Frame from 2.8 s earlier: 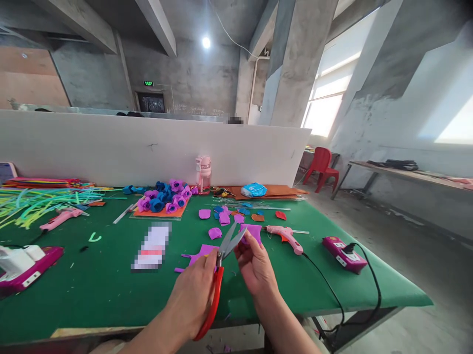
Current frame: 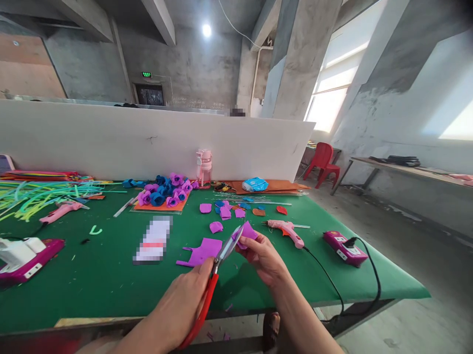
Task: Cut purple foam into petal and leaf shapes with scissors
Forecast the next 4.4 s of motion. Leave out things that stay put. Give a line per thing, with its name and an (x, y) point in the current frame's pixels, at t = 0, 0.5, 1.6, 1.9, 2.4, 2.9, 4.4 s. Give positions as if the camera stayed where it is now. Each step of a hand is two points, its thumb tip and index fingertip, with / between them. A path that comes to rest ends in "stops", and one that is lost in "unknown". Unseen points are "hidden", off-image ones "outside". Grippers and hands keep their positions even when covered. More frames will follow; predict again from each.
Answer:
scissors with red and yellow handles: (214, 269) (216, 271) (217, 275) (218, 271) (219, 274) (205, 248) (210, 264)
small purple foam piece: (245, 235) (245, 238) (246, 242) (244, 245) (245, 246) (229, 263) (248, 238)
left hand: (209, 285)/(218, 270) (208, 296)/(219, 267) (215, 298)/(221, 284) (215, 296)/(221, 280) (222, 296)/(221, 289) (218, 265)/(215, 245) (208, 288)/(215, 262)
right hand: (240, 238)/(239, 237) (239, 243)/(237, 241) (238, 249)/(236, 247) (235, 251)/(233, 249) (238, 253)/(235, 250) (223, 276)/(225, 264) (245, 236)/(243, 236)

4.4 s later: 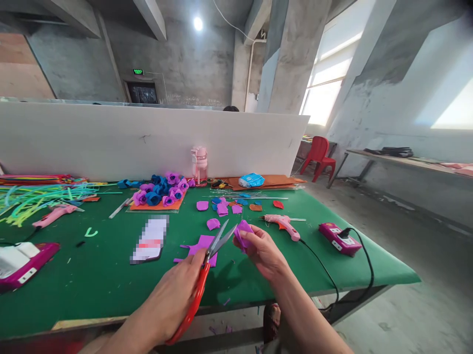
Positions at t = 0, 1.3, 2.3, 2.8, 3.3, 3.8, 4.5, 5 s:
scissors with red and yellow handles: (206, 261) (213, 264) (215, 267) (215, 268) (206, 255) (201, 253) (199, 241) (201, 242)
small purple foam piece: (243, 233) (238, 240) (242, 240) (242, 240) (245, 237) (243, 236) (215, 259) (216, 260)
left hand: (204, 285)/(212, 258) (201, 286)/(215, 264) (204, 286)/(214, 276) (209, 288)/(214, 282) (208, 270)/(210, 266) (207, 268)/(206, 284) (213, 255)/(210, 239) (212, 256)/(212, 238)
right hand: (240, 232)/(238, 232) (232, 244)/(238, 247) (236, 244)/(243, 248) (238, 245)/(242, 245) (241, 238)/(244, 239) (241, 234)/(241, 234) (215, 255)/(215, 255) (216, 251)/(217, 253)

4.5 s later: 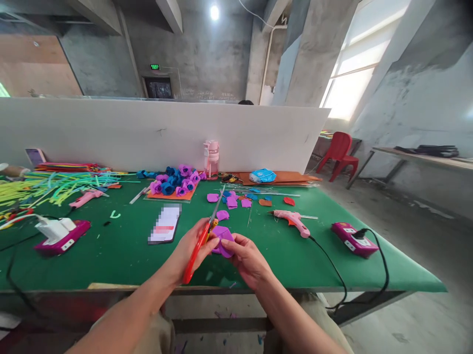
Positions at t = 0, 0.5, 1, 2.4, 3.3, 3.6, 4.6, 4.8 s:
scissors with red and yellow handles: (208, 227) (211, 228) (220, 249) (220, 250) (211, 236) (214, 254) (219, 287) (217, 281)
small purple foam piece: (223, 244) (224, 245) (248, 227) (243, 234) (251, 227) (257, 223) (225, 197) (226, 197)
left hand: (221, 240)/(219, 226) (221, 241)/(221, 225) (208, 263)/(222, 246) (210, 261)/(221, 250) (210, 249)/(217, 233) (213, 268)/(220, 264) (214, 302)/(223, 288) (211, 294)/(224, 282)
right hand: (223, 241)/(223, 241) (224, 237)/(225, 239) (247, 224)/(250, 227) (243, 230)/(246, 233) (250, 222)/(254, 225) (254, 219)/(256, 220) (234, 198)/(231, 200) (234, 196)/(226, 197)

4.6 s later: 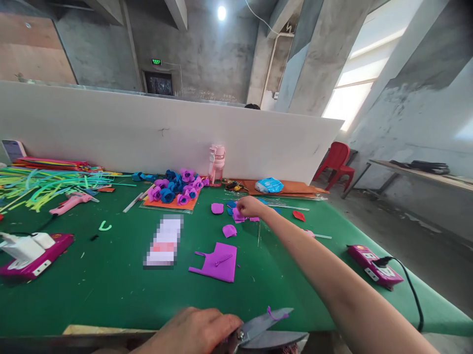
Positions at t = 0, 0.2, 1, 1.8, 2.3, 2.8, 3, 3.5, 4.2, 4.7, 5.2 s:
scissors with red and yellow handles: (236, 337) (236, 331) (229, 324) (209, 323) (218, 331) (192, 325) (197, 275) (196, 253) (192, 251) (194, 254) (200, 255)
small purple foam petal: hidden hidden hidden hidden hidden hidden hidden (235, 231) (246, 249) stops
left hand: outside/(242, 337) (231, 353)/(245, 332) (222, 339)/(236, 318) (195, 337)/(216, 317) (196, 331)/(221, 316) (183, 331)/(201, 311) (187, 290)/(202, 264) (190, 269)/(196, 244) (184, 271)/(194, 244) (185, 272)/(195, 245) (193, 272)/(201, 246)
right hand: (243, 211)/(239, 213) (242, 208)/(234, 209) (278, 194)/(276, 198) (259, 312)/(246, 280) outside/(255, 338) outside (269, 279)/(261, 283) (234, 233)/(233, 233) (250, 245)/(249, 243) (243, 319)/(238, 322) (245, 241)/(243, 238)

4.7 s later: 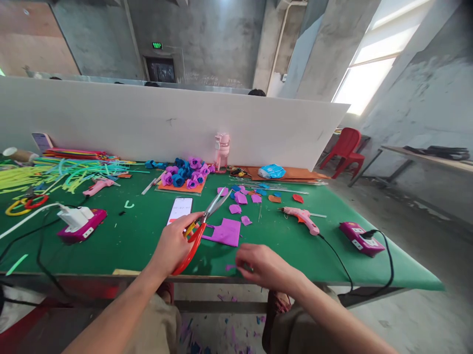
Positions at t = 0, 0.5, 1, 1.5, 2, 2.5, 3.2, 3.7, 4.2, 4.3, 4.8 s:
scissors with red and yellow handles: (204, 219) (208, 220) (208, 219) (204, 220) (204, 221) (203, 221) (220, 238) (227, 231) (236, 230) stops
large notched purple foam sheet: (226, 233) (226, 233) (226, 233) (226, 233) (226, 233) (227, 230) (255, 265) (262, 274) (264, 280) (265, 280) (269, 280)
small purple foam petal: (246, 220) (244, 220) (226, 224) (223, 225) (224, 222) hidden hidden hidden hidden hidden hidden
left hand: (197, 234)/(204, 215) (203, 234)/(209, 216) (204, 233)/(210, 216) (201, 233)/(207, 216) (200, 234)/(207, 217) (198, 235)/(206, 218) (217, 246)/(212, 237) (229, 237)/(224, 229) (250, 277)/(251, 279) (250, 278)/(251, 282) (254, 286)/(258, 290)
right hand: (242, 268)/(238, 271) (246, 218)/(244, 216) (231, 229)/(228, 227) (225, 233)/(223, 230) (224, 227)/(219, 220) (231, 241)/(225, 242) (273, 294)/(266, 301) (271, 288)/(263, 296) (265, 286)/(259, 286) (266, 287)/(259, 286) (269, 286)/(260, 285)

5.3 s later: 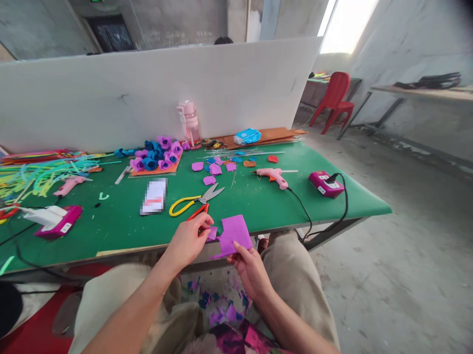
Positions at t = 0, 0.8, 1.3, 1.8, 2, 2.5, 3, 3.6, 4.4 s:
left hand: (208, 229)/(214, 227) (219, 248)/(230, 251) (214, 237)/(220, 240) (231, 270)/(242, 275) (220, 254)/(229, 255) (226, 248)/(228, 252) (224, 243)/(225, 249) (220, 238)/(218, 247) (229, 246)/(225, 249)
right hand: (236, 242)/(234, 244) (242, 240)/(235, 239) (245, 239)/(239, 237) unknown

